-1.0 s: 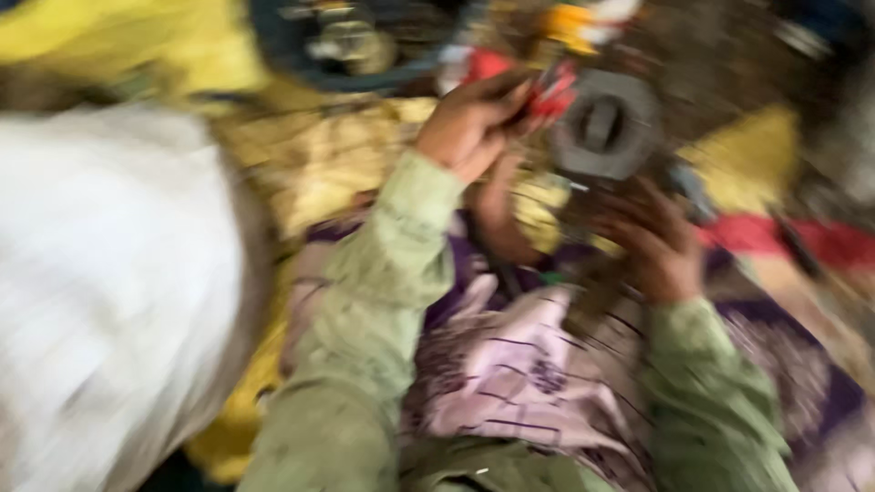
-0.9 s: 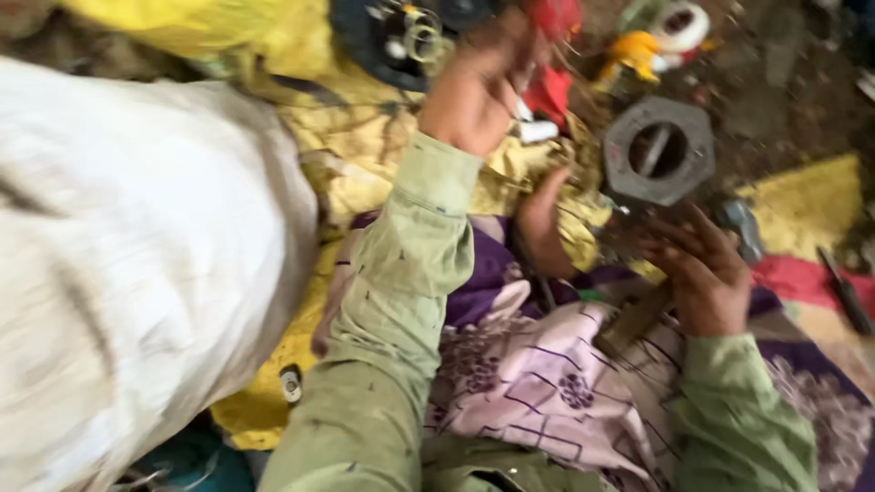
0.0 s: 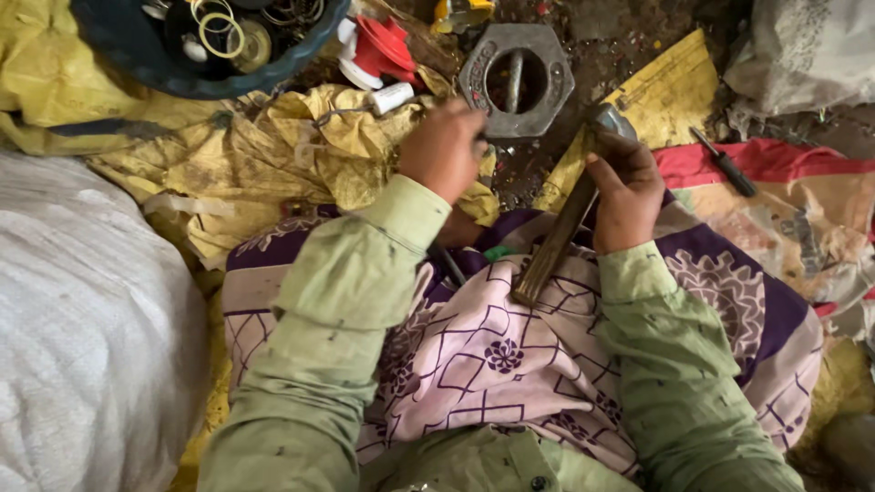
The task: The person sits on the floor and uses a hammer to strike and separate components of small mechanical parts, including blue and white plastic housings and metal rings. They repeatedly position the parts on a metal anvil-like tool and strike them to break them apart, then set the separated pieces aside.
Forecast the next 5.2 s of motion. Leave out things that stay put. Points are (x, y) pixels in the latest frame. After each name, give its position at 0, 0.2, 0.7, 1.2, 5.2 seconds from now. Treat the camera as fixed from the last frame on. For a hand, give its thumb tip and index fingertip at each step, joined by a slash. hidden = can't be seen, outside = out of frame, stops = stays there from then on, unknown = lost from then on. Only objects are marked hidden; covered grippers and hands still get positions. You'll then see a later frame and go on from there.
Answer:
left hand: (477, 141)/(478, 122) (398, 75)/(403, 55) (456, 94)/(468, 77) (475, 106)/(481, 94) (473, 103)/(471, 109)
right hand: (595, 161)/(606, 142) (600, 160)/(611, 142) (597, 157)/(605, 140) (594, 154)/(599, 142) outside

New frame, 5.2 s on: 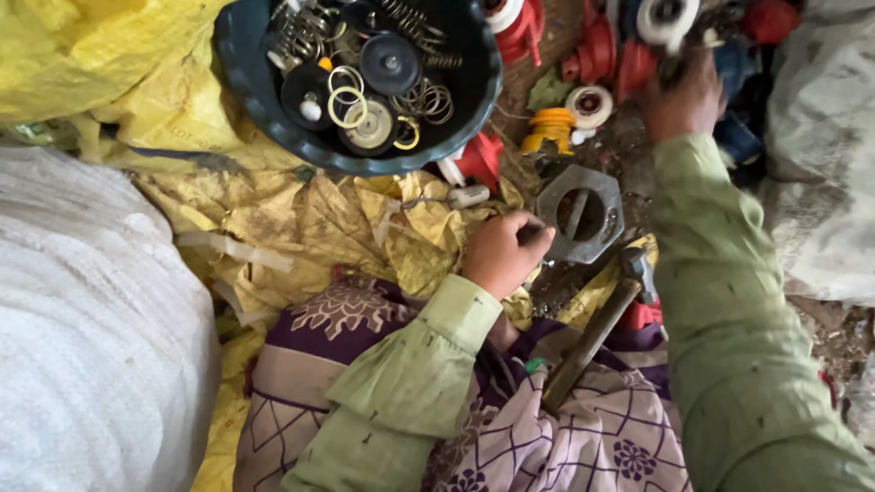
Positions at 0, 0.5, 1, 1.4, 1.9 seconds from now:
small cream plastic part: hidden hidden hidden (650, 193) (587, 293)
left hand: (552, 233)/(541, 233) (552, 234)/(543, 230) (546, 229)/(539, 224) (545, 227)/(537, 227) (585, 302)/(592, 272)

